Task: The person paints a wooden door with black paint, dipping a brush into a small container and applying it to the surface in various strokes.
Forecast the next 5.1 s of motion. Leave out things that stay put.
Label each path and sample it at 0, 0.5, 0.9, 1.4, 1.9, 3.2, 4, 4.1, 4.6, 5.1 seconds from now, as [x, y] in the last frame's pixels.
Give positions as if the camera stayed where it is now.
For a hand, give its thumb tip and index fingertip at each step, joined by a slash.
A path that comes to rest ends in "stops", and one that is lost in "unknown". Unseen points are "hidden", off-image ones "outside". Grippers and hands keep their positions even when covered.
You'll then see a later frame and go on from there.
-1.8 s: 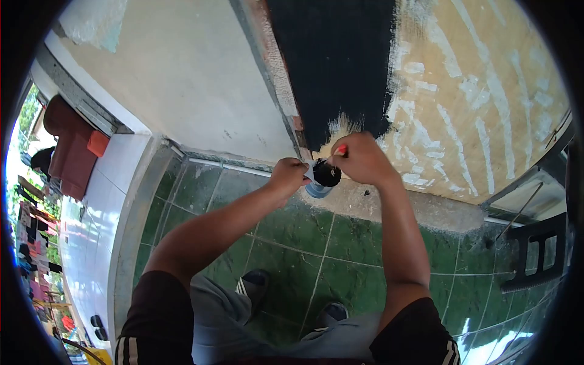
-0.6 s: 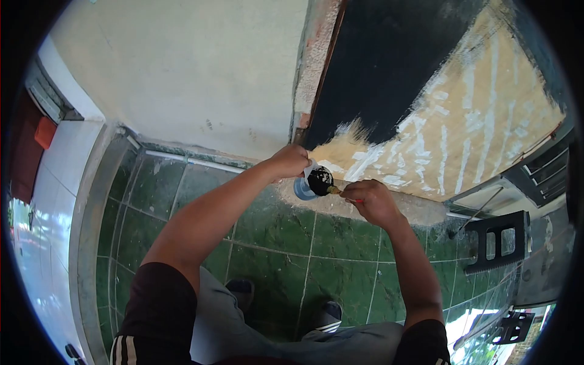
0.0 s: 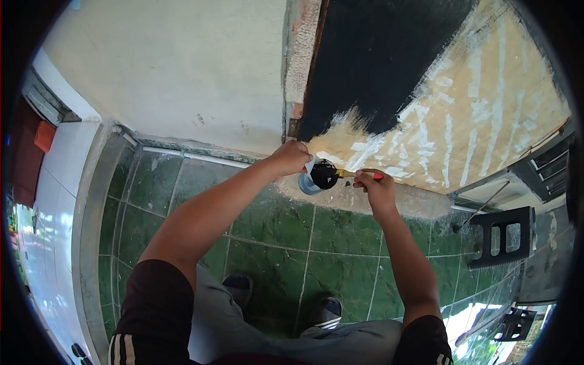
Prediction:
small plastic paint cup with handle: [318, 176] [308, 175] [315, 181] [317, 188] [319, 192] [321, 197] stops
wooden paintbrush with red handle tip: [351, 174] [369, 170] [401, 146] [365, 172] [375, 160] [404, 125] [391, 130] [367, 140] [363, 132] [336, 170]
left hand: [312, 156]/[309, 161] [302, 157]/[301, 162] [306, 162]/[305, 167] [309, 171]/[308, 175] [314, 176]/[310, 180] [317, 179]/[312, 185] [317, 180]/[311, 185] [317, 177]/[312, 183] [315, 180]/[310, 186] [314, 181]/[308, 187]
right hand: [360, 174]/[358, 173] [373, 175]/[375, 170] [404, 157]/[403, 148] [370, 181]/[367, 176] [379, 180]/[376, 169] [402, 139]/[404, 129] [391, 146]/[392, 136] [372, 158]/[368, 149] [370, 138]/[370, 129] [343, 176]/[340, 171]

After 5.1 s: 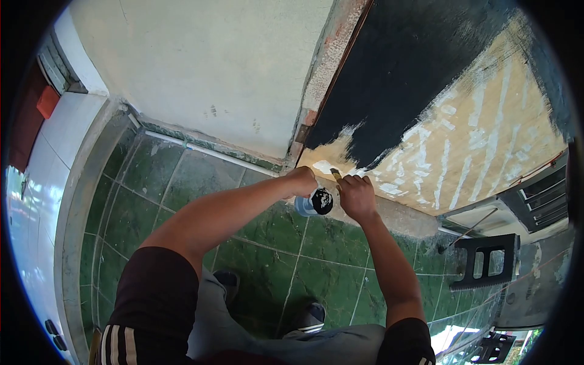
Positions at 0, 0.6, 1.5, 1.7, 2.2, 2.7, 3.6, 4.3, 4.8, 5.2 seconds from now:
small plastic paint cup with handle: [316, 203] [315, 202] [315, 204] [315, 205] [297, 203] [301, 205] stops
wooden paintbrush with red handle tip: [339, 179] [360, 152] [340, 175] [370, 140] [324, 177] [370, 130] [332, 161] [334, 165] [375, 149] [341, 177]
left hand: [315, 187]/[309, 192] [314, 187]/[308, 191] [314, 187]/[308, 192] [314, 189]/[307, 194] [297, 188]/[291, 192] [300, 190]/[294, 193] [304, 196]/[298, 199] stops
right hand: [344, 185]/[342, 180] [363, 165]/[360, 157] [345, 180]/[343, 171] [372, 144]/[372, 136] [329, 191]/[327, 186] [364, 156]/[364, 142] [332, 180]/[329, 169] [333, 185]/[330, 177] [375, 165]/[374, 154] [346, 192]/[342, 183]

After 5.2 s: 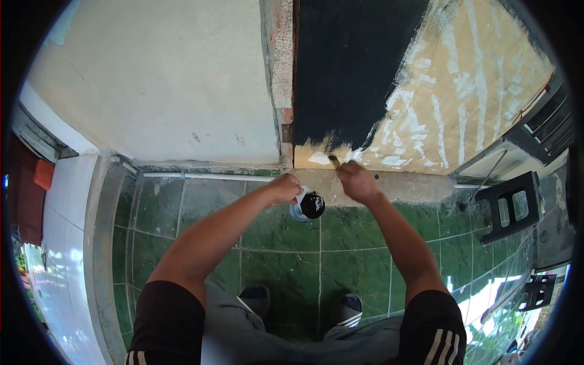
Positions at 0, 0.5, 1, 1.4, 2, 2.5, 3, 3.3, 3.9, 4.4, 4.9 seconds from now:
wooden paintbrush with red handle tip: [337, 164] [342, 156] [358, 127] [335, 164] [328, 167] [345, 129] [329, 150] [337, 129] [335, 141] [331, 148] [335, 145]
right hand: [346, 178]/[339, 170] [347, 173]/[342, 163] [362, 143]/[357, 132] [344, 175]/[338, 167] [335, 182]/[330, 177] [348, 148]/[343, 138] [334, 153]/[328, 145] [342, 145]/[337, 134] [338, 148]/[335, 140] [335, 153]/[332, 147] [339, 150]/[337, 144]

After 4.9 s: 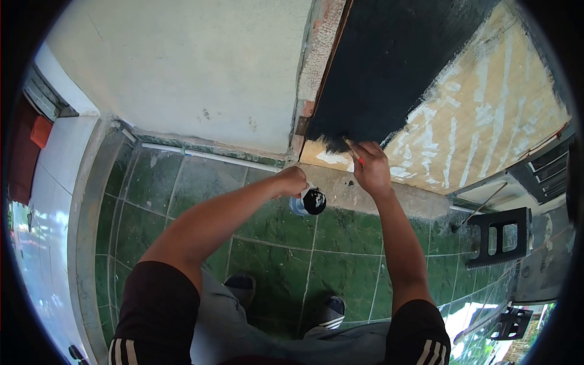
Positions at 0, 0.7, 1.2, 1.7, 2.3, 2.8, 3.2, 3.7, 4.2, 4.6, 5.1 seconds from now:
small plastic paint cup with handle: [309, 202] [308, 198] [310, 196] [327, 184] [336, 189] [331, 178] [328, 174] [324, 174] [314, 180] [300, 186] [292, 187]
wooden paintbrush with red handle tip: [351, 147] [359, 144] [381, 138] [387, 166] [349, 179] [358, 170] [375, 165] [373, 180] [369, 184] [350, 165] [375, 177]
left hand: [308, 187]/[302, 191] [307, 183]/[302, 187] [307, 180]/[302, 186] [319, 167]/[316, 173] [335, 171]/[330, 179] [324, 164]/[319, 171] [318, 160]/[316, 166] [314, 159]/[313, 163] [304, 166]/[304, 170] [282, 175]/[281, 183] [273, 171]/[273, 180]
right hand: [355, 153]/[354, 147] [362, 153]/[360, 145] [383, 141]/[383, 134] [391, 165]/[392, 162] [348, 182]/[352, 181] [360, 169]/[364, 168] [383, 163]/[383, 164] [381, 187]/[379, 179] [371, 188]/[371, 182] [354, 166]/[355, 164] [385, 174]/[380, 178]

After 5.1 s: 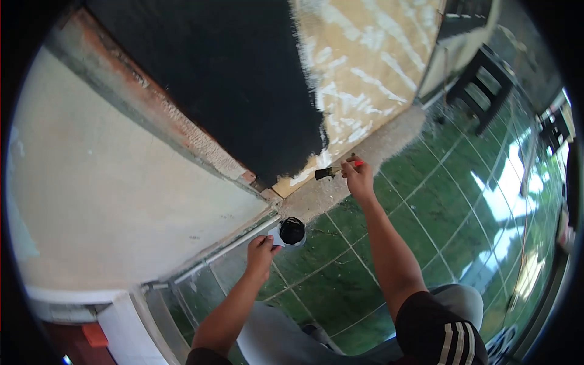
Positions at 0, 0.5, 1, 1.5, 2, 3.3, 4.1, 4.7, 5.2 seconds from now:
small plastic paint cup with handle: [291, 233] [304, 225] [292, 240] [279, 252] [273, 249] [280, 248] [271, 258] stops
wooden paintbrush with red handle tip: [339, 169] [356, 183] [345, 184] [345, 188] [332, 184] [339, 179] [338, 170] [340, 155] [331, 143]
left hand: [269, 235]/[275, 240] [286, 228]/[287, 229] [266, 245]/[268, 245] [254, 255]/[257, 255] [250, 252]/[251, 250] [255, 250]/[257, 249] [246, 262]/[249, 262] [250, 262]/[253, 263] [252, 264]/[255, 265]
right hand: [343, 161]/[343, 165] [362, 183]/[360, 185] [355, 186]/[350, 186] [353, 191]/[349, 190] [336, 184]/[334, 185] [344, 177]/[339, 178] [341, 168]/[338, 171] [347, 155]/[344, 157] [343, 145]/[336, 144]

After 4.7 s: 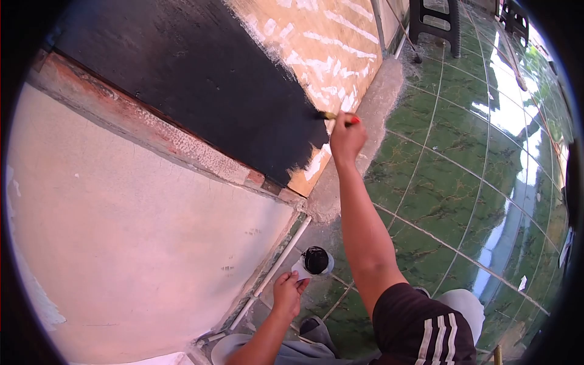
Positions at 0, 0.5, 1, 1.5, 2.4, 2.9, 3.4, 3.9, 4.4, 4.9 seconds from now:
small plastic paint cup with handle: [316, 262] [318, 262] [320, 261] [322, 261] [322, 260] [321, 260] [310, 268] [312, 263] [302, 268] hidden
wooden paintbrush with red handle tip: [335, 117] [320, 109] [314, 76] [295, 50] [329, 130] [311, 107] [307, 155] [322, 177] [281, 150] [249, 130]
right hand: [342, 112]/[340, 117] [332, 104]/[326, 109] [320, 80]/[320, 79] [291, 52]/[294, 52] [335, 127]/[332, 126] [325, 107]/[318, 107] [308, 151]/[307, 153] [323, 174]/[324, 176] [286, 145]/[283, 145] [260, 127]/[257, 127]

